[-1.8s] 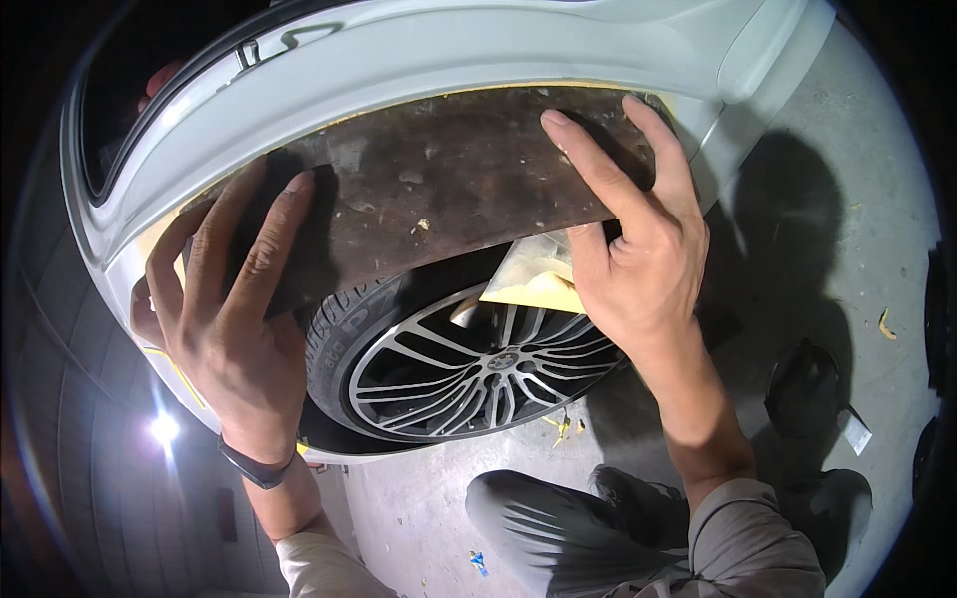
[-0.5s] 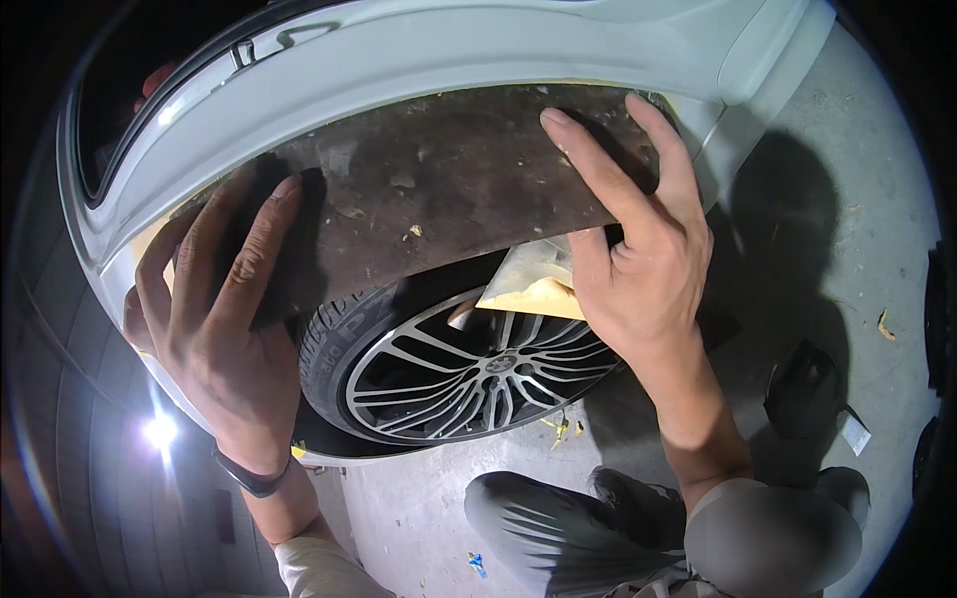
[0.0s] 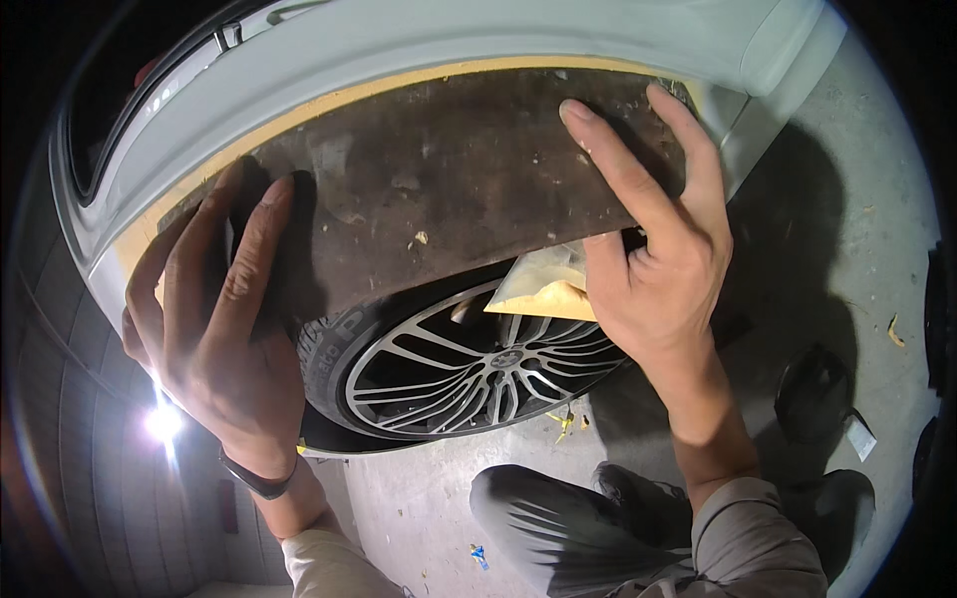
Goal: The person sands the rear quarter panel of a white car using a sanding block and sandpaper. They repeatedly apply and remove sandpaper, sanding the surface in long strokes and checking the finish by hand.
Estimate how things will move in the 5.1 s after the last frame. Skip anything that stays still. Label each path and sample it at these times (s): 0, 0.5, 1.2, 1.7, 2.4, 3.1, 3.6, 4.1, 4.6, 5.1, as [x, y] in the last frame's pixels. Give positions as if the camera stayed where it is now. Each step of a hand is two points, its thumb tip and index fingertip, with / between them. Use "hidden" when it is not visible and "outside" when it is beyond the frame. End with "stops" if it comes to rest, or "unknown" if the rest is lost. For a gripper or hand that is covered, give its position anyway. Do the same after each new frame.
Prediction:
long dark metal filler blade: [441, 176] [473, 247] [443, 174] [467, 241] [719, 295] [889, 277] [813, 326] [548, 316] [489, 191] [470, 192]
small filler spreader: [550, 284] [562, 325] [550, 285] [558, 321] [860, 234] [827, 427] hidden [685, 380] [579, 280] [559, 284]
left hand: [228, 290]/[273, 196] [310, 335]/[338, 264] [220, 288]/[269, 188] [310, 338]/[335, 255] [576, 377]/[592, 342] [817, 379]/[846, 347] [690, 388]/[706, 340] [442, 401]/[438, 374] [318, 281]/[388, 209] [320, 289]/[366, 221]
right hand: [606, 203]/[572, 122] [616, 254]/[577, 181] [605, 197]/[575, 119] [611, 254]/[571, 180] [881, 143]/[863, 135] [841, 475]/[833, 457] unknown

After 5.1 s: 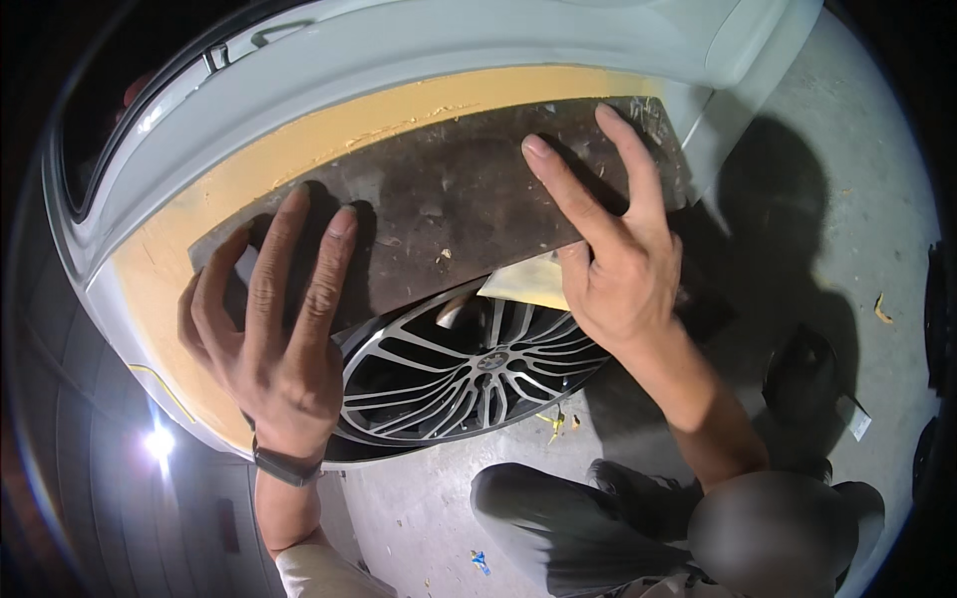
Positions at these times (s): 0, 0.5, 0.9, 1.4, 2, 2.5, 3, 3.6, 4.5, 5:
long dark metal filler blade: [441, 197] [419, 181] [417, 178] [448, 250] [420, 168] [441, 233] [534, 305] [719, 298] [823, 400] [817, 354]
small filler spreader: [532, 281] [528, 277] [520, 274] [538, 320] [521, 265] [527, 309] [663, 351] [643, 256] [593, 121] [659, 123]
left hand: [305, 294]/[345, 228] [236, 297]/[313, 198] [238, 268]/[307, 190] [314, 336]/[352, 268] [225, 266]/[299, 186] [293, 311]/[327, 248] [421, 386]/[445, 338] [635, 389]/[660, 337] [669, 501]/[711, 420] [648, 497]/[700, 397]
right hand: [593, 237]/[537, 160] [585, 219]/[522, 130] [578, 206]/[524, 123] [587, 259]/[524, 191] [578, 197]/[527, 120] [593, 252]/[532, 175] [666, 273]/[637, 226] [819, 233]/[821, 201] [619, 172]/[599, 117] [769, 182]/[772, 148]

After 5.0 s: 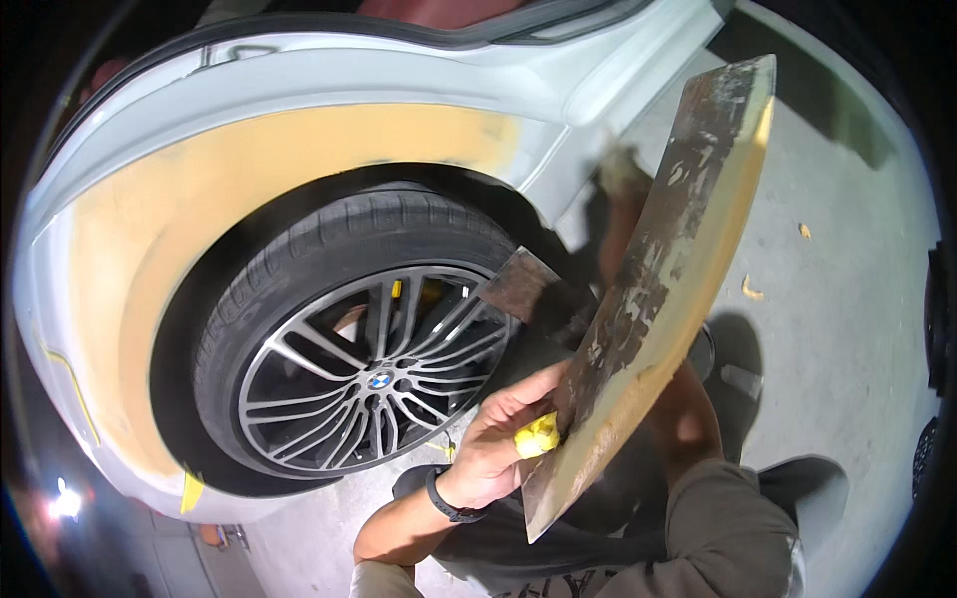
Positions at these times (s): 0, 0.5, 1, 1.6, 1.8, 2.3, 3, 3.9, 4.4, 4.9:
long dark metal filler blade: [665, 292] [701, 253] [819, 317] [825, 338] [832, 384] [705, 268] [698, 343] [713, 345] [689, 320] [699, 286]
small filler spreader: [518, 146] [576, 145] [218, 145] [215, 171] [263, 253] [865, 173] [358, 173] [329, 138] [780, 125] [790, 243]
left hand: [545, 438]/[572, 357] [568, 435]/[582, 318] [603, 479]/[647, 339] [601, 484]/[656, 360] [593, 505]/[649, 375] [619, 373]/[661, 313] [646, 382]/[667, 347] [657, 385]/[681, 354] [625, 367]/[653, 335] [630, 355]/[651, 319]
right hand: [612, 186]/[615, 160] [590, 177]/[559, 133] [276, 141]/[212, 145] [266, 169]/[208, 167] [312, 258]/[259, 246] [848, 214]/[842, 157] [404, 153]/[332, 177] [362, 120]/[330, 130] [811, 144]/[797, 106] [799, 240]/[789, 216]

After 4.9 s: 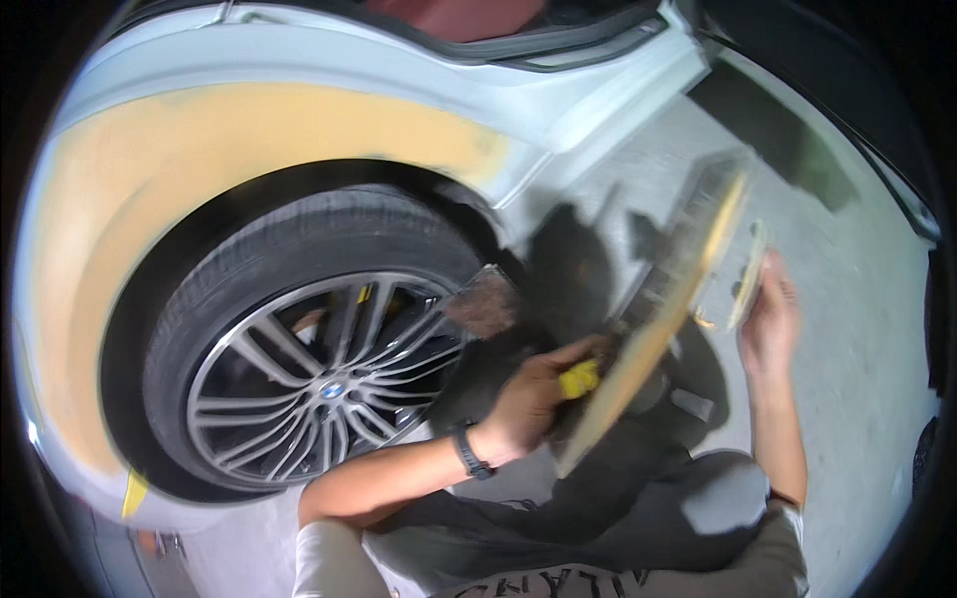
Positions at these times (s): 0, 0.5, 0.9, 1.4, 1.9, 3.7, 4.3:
long dark metal filler blade: [662, 311] [687, 297] [684, 311] [718, 268] [718, 523] hidden hidden
small filler spreader: [745, 277] [733, 321] [745, 306] [796, 258] hidden hidden hidden
left hand: [598, 373]/[614, 341] [639, 360]/[659, 336] [655, 356]/[669, 342] [666, 335]/[675, 316] outside/[565, 538] unknown
right hand: [754, 273]/[745, 252] [763, 311]/[760, 294] [734, 347]/[741, 311] [795, 268]/[781, 253] [906, 423]/[874, 402] unknown

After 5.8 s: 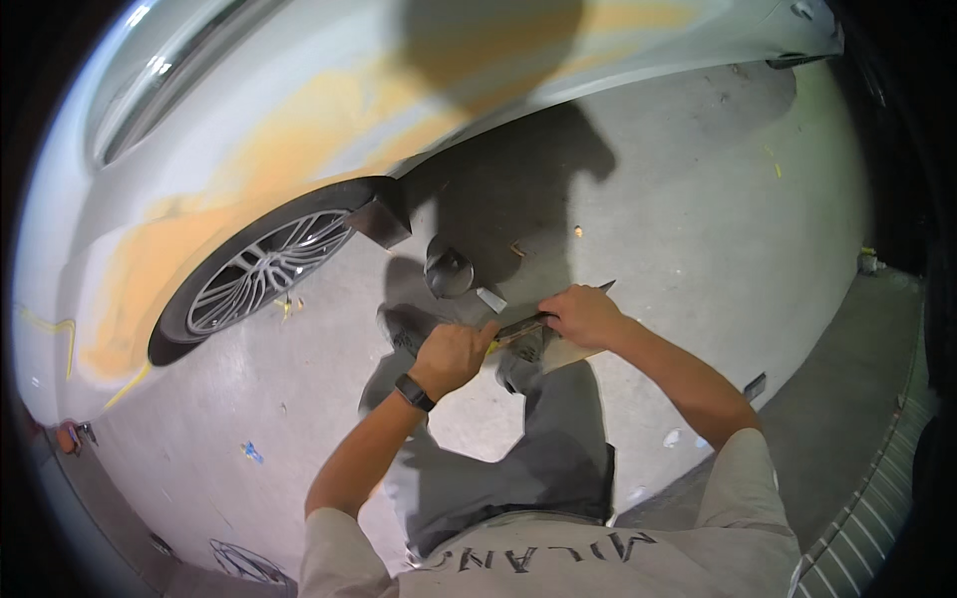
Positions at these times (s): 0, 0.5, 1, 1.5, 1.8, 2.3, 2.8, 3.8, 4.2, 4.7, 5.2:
long dark metal filler blade: [535, 320] [430, 264] [449, 255] [452, 255] [449, 249] [459, 236] [455, 231] [455, 224] stops
small filler spreader: [562, 353] [468, 278] [472, 273] [484, 271] [482, 259] [483, 257] [484, 246] [484, 237] [491, 235] [483, 233] [491, 230]
left hand: [484, 343]/[488, 330] [367, 230]/[386, 188] [450, 88]/[492, 54] [503, 57]/[545, 35] [388, 132]/[425, 90] [523, 49]/[560, 25] [469, 84]/[503, 48] [484, 70]/[519, 39] [371, 127]/[407, 87] [526, 39]/[559, 15] [400, 115]/[430, 71]
right hand: [547, 323]/[547, 319] [451, 255]/[451, 251] [461, 253]/[459, 250] [474, 251]/[471, 244] [472, 241]/[468, 232] [478, 233]/[475, 231] [475, 229]/[478, 225] [476, 221]/[474, 217] stops

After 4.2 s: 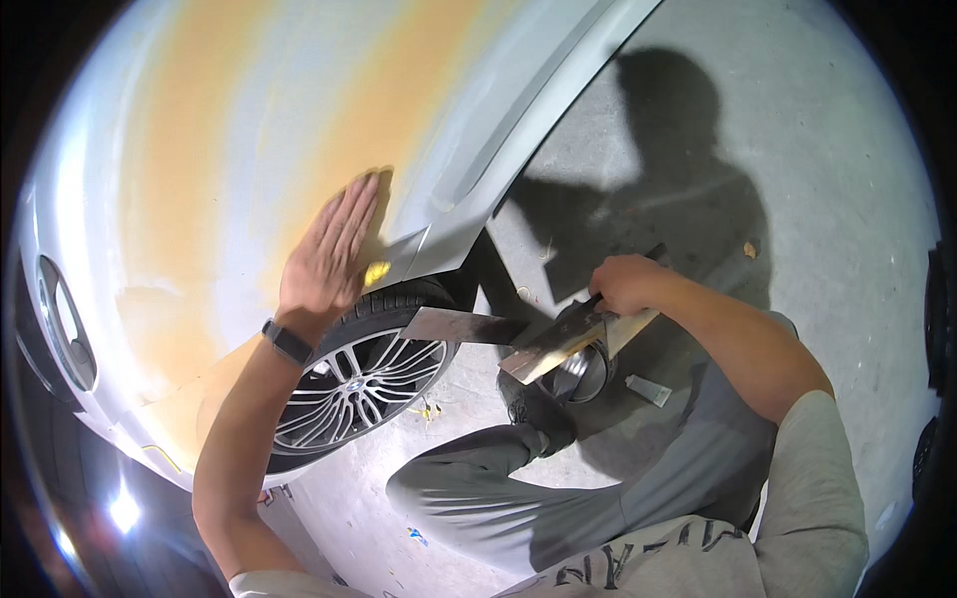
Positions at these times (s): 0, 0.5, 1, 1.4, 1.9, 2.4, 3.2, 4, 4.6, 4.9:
long dark metal filler blade: [576, 324] [572, 325] [573, 322] [561, 324] [575, 323] [576, 325] [615, 293] [604, 315] stops
small filler spreader: [628, 329] [614, 333] [626, 322] [617, 323] [673, 225] [719, 230] [512, 160] [412, 171] [438, 179] [387, 150]
left hand: [364, 262]/[369, 186] [496, 2]/outside [392, 226]/[383, 144] [449, 364]/[428, 301] [539, 368]/[545, 338] [515, 339]/[542, 296] [585, 311]/[600, 288] [575, 342]/[584, 316] stops
right hand: [606, 311]/[604, 304] [594, 308]/[595, 301] [600, 306]/[598, 294] [585, 307]/[585, 302] [649, 176]/[664, 194] [731, 218]/[739, 174] [543, 164]/[510, 152] [437, 171]/[391, 179] [459, 179]/[422, 183] [422, 154]/[379, 158]

